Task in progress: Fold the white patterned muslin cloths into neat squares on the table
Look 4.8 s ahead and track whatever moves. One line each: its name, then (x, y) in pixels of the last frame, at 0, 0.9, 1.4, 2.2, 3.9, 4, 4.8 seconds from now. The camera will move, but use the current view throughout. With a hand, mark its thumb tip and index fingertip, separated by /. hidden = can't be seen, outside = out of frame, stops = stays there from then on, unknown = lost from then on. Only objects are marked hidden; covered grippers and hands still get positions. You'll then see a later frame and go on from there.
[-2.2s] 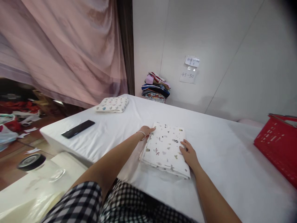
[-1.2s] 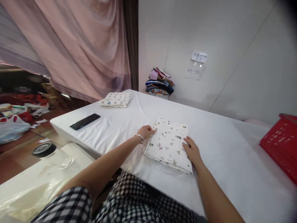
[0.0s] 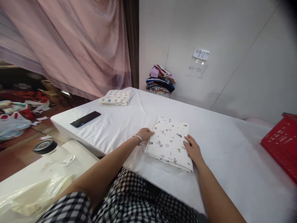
left hand: (155, 133)/(150, 135) (152, 140)/(147, 142) (152, 147)/(147, 148) (158, 130)/(153, 131) (157, 130)/(158, 129) (157, 129)/(157, 128) (158, 129)/(157, 123)

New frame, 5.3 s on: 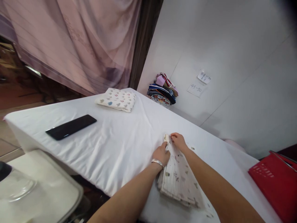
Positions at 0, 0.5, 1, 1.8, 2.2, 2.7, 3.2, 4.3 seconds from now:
white muslin cloth with small rainbow and plant print: (179, 173) (180, 169) (185, 169) (185, 169) (185, 171) (186, 174) (190, 178) (207, 188)
left hand: (167, 152)/(167, 143) (168, 151)/(166, 141) (166, 151)/(166, 141) (168, 151)/(163, 144) (169, 162)/(165, 150) (170, 166)/(160, 154) (179, 166)/(170, 158) (170, 179)/(174, 158)
right hand: (173, 137)/(169, 136) (170, 145)/(169, 139) (171, 181)/(168, 167) (210, 194)/(207, 184) (209, 194)/(205, 182) (208, 202)/(205, 186) (204, 218)/(199, 195) (242, 222)/(244, 195)

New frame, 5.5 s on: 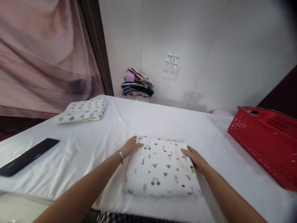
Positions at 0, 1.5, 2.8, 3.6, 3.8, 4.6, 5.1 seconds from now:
white muslin cloth with small rainbow and plant print: (161, 166) (154, 140) (155, 144) stops
left hand: (144, 143)/(141, 138) (141, 124)/(141, 121) (136, 157)/(140, 154) (139, 159)/(143, 153) (143, 158)/(147, 152) (141, 154)/(144, 151) (146, 158)/(149, 157)
right hand: (183, 150)/(181, 146) (175, 145)/(176, 145) (180, 156)/(175, 154) (178, 159)/(174, 154) stops

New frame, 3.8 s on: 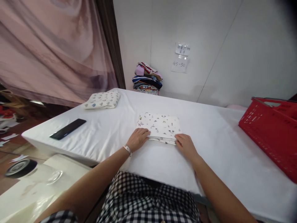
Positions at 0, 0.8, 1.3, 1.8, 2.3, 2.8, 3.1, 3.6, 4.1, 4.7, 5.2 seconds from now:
left hand: (148, 137)/(151, 134) (146, 134)/(149, 133) (150, 138)/(153, 138) (152, 136)/(153, 137) (152, 133)/(152, 135) (144, 136)/(148, 133) (143, 138)/(147, 135) (143, 138)/(147, 132) (142, 139)/(147, 132) (139, 137)/(144, 133) (140, 137)/(142, 133)

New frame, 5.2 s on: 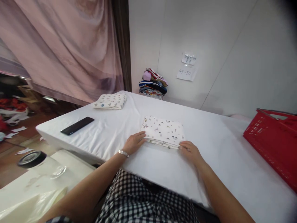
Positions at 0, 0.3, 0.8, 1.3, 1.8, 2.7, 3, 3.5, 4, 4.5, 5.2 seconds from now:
white muslin cloth with small rainbow and plant print: (163, 131) (163, 132) (163, 133) (168, 140) stops
left hand: (145, 139)/(147, 135) (144, 132)/(143, 131) (144, 134)/(140, 130) (155, 137)/(154, 128) (156, 137)/(154, 130) unknown
right hand: (183, 147)/(180, 145) (182, 139)/(185, 136) (182, 138)/(185, 133) (187, 147)/(189, 141) (173, 139)/(172, 132) (178, 137)/(179, 131) unknown

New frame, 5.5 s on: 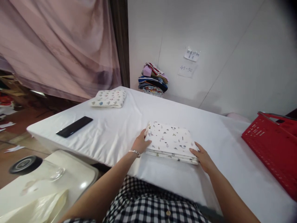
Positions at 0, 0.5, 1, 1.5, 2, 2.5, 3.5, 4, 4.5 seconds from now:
left hand: (150, 141)/(146, 130) (146, 142)/(142, 134) (141, 149)/(142, 148) (144, 155)/(143, 152) (149, 154)/(145, 151) (149, 151)/(144, 152) (143, 152)/(144, 153) stops
right hand: (190, 149)/(193, 143) (190, 153)/(193, 144) (157, 154)/(154, 148) (148, 152)/(146, 147) (151, 146)/(148, 145) (153, 143)/(150, 143) (154, 143)/(151, 145) (151, 149)/(150, 149) (148, 157)/(149, 153)

